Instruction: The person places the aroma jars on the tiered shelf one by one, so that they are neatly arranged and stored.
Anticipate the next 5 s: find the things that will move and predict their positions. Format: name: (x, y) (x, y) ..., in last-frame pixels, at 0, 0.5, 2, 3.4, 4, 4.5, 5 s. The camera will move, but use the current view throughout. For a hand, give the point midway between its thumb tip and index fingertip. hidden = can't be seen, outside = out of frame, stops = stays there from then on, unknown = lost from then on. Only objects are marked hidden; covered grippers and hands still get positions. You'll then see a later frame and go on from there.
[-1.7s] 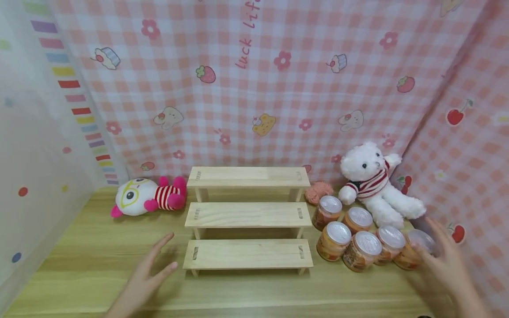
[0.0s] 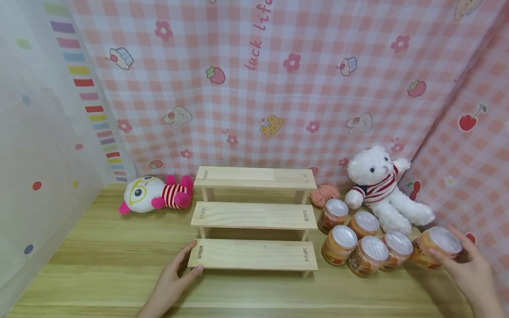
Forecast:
orange aroma jar with clear lid: (436, 247) (441, 234) (311, 177) (234, 161) stops
right hand: (429, 233) (434, 218) (308, 165) (228, 149) (225, 149) (225, 149) (231, 149)

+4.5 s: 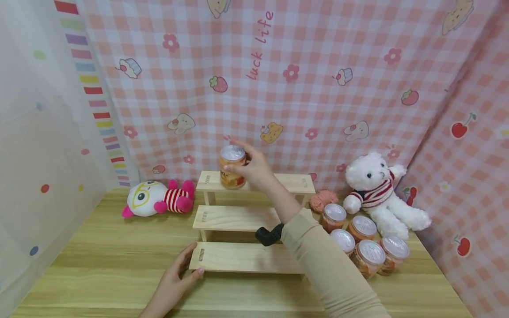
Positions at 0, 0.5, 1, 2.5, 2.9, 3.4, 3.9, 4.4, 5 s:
right hand: (227, 153) (233, 154) (250, 163) (329, 217) (359, 229) (383, 236) (393, 242) (389, 244) (387, 244)

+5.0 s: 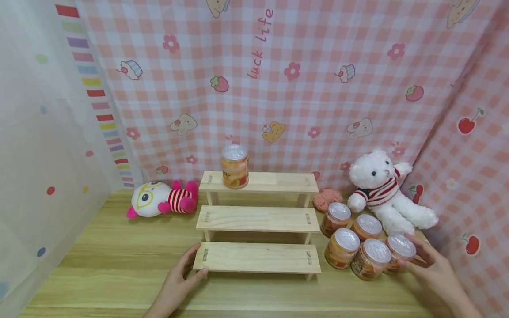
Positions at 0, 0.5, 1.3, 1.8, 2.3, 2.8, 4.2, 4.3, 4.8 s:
orange aroma jar with clear lid: (398, 253) (403, 252) (413, 238) (401, 225) (366, 205) (325, 190) (278, 168) stops
right hand: (393, 243) (399, 243) (412, 228) (400, 216) (367, 196) (326, 180) (279, 157) stops

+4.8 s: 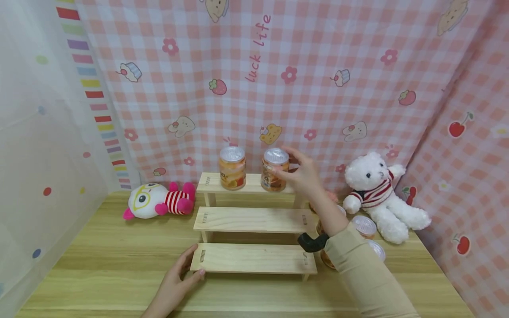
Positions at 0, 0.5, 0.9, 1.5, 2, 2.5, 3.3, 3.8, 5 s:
orange aroma jar with clear lid: (378, 252) (378, 252) (378, 252) (378, 252) (378, 252) (378, 252) (378, 252) (369, 265) (378, 258)
right hand: (275, 158) (279, 158) (294, 168) (316, 194) (341, 219) (361, 239) (367, 250) (365, 250) (375, 245)

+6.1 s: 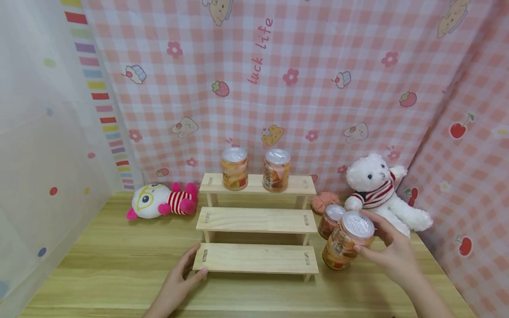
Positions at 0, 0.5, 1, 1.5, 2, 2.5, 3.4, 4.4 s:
orange aroma jar with clear lid: (351, 235) (316, 221) (282, 210) (253, 206) (240, 205) (236, 206) stops
right hand: (352, 225) (316, 211) (283, 201) (254, 197) (240, 196) (236, 197) (247, 207) (317, 226)

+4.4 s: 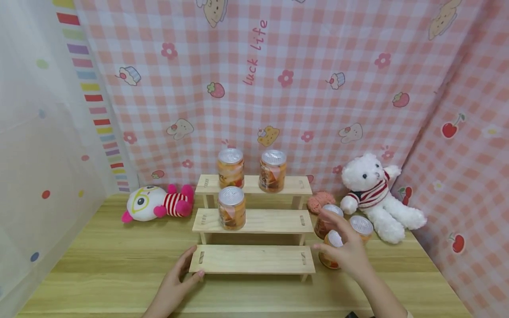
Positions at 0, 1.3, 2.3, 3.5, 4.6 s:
orange aroma jar with clear lid: (360, 231) (360, 231) (358, 234) (365, 222) (327, 210)
right hand: (313, 226) (357, 223) (352, 224) (360, 212) (323, 200)

